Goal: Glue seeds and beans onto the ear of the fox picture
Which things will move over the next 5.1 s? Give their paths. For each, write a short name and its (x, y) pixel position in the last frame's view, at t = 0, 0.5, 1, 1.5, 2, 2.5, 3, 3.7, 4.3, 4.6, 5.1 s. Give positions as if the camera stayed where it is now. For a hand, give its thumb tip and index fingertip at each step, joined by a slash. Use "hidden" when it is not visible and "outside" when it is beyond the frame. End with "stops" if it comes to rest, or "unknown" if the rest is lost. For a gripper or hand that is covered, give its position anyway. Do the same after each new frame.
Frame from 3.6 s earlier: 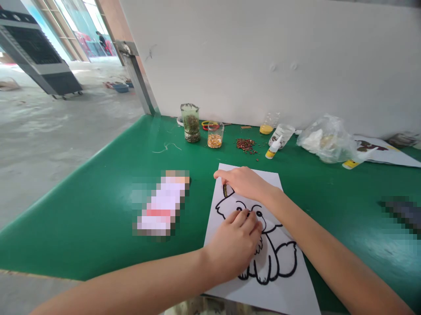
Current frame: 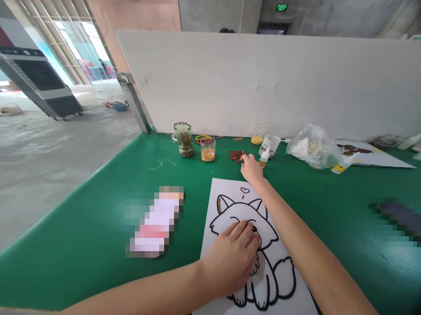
right hand: (244, 163)/(240, 160) (244, 162)/(240, 164) (237, 169)/(234, 169) (220, 195)/(219, 197) (219, 193)/(219, 193) (218, 196)/(221, 194) (219, 196)/(221, 194) (220, 196)/(221, 194) (229, 166)/(232, 170) (298, 128)/(295, 141) (270, 161)/(269, 155)

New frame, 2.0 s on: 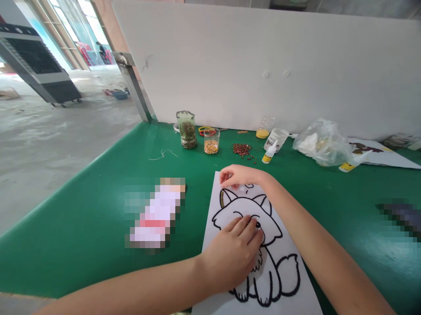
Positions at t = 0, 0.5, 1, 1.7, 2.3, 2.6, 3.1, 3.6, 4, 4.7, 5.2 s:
small white glue bottle with yellow label: (270, 153) (270, 153) (270, 153) (270, 153) (270, 153) (270, 153) (270, 153) (274, 150) (250, 153) (237, 175) (235, 180)
right hand: (223, 187)/(222, 187) (222, 190)/(224, 188) (222, 190)/(224, 188) (223, 190)/(225, 188) (234, 160)/(237, 164) (313, 121)/(308, 135) (277, 156)/(275, 149) (270, 149)/(269, 146) (256, 150)/(261, 148) (241, 168)/(237, 168) (236, 172)/(235, 173)

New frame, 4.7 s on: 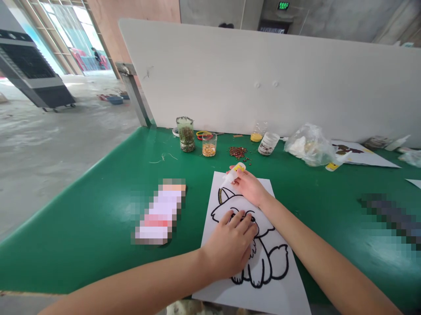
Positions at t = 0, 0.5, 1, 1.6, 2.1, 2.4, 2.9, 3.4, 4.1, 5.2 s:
small white glue bottle with yellow label: (234, 174) (233, 179) (229, 181) stops
right hand: (237, 168)/(233, 168) (232, 172)/(232, 173) (226, 175)/(229, 176) stops

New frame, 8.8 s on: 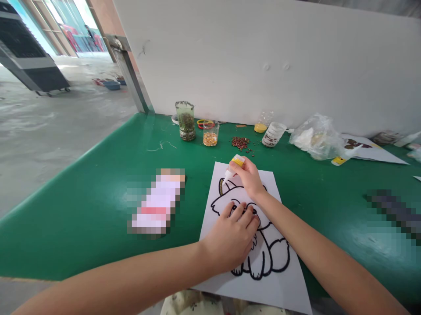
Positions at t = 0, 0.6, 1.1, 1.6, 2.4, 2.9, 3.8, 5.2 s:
small white glue bottle with yellow label: (234, 167) (235, 166) (235, 166) (235, 165) (235, 167) (237, 165) (254, 152) (276, 149)
right hand: (231, 162)/(235, 165) (232, 162)/(235, 164) (231, 162)/(236, 165) (231, 162)/(237, 165) (229, 167)/(234, 166) (233, 163)/(237, 164) (255, 151)/(258, 155) (269, 156)/(275, 151)

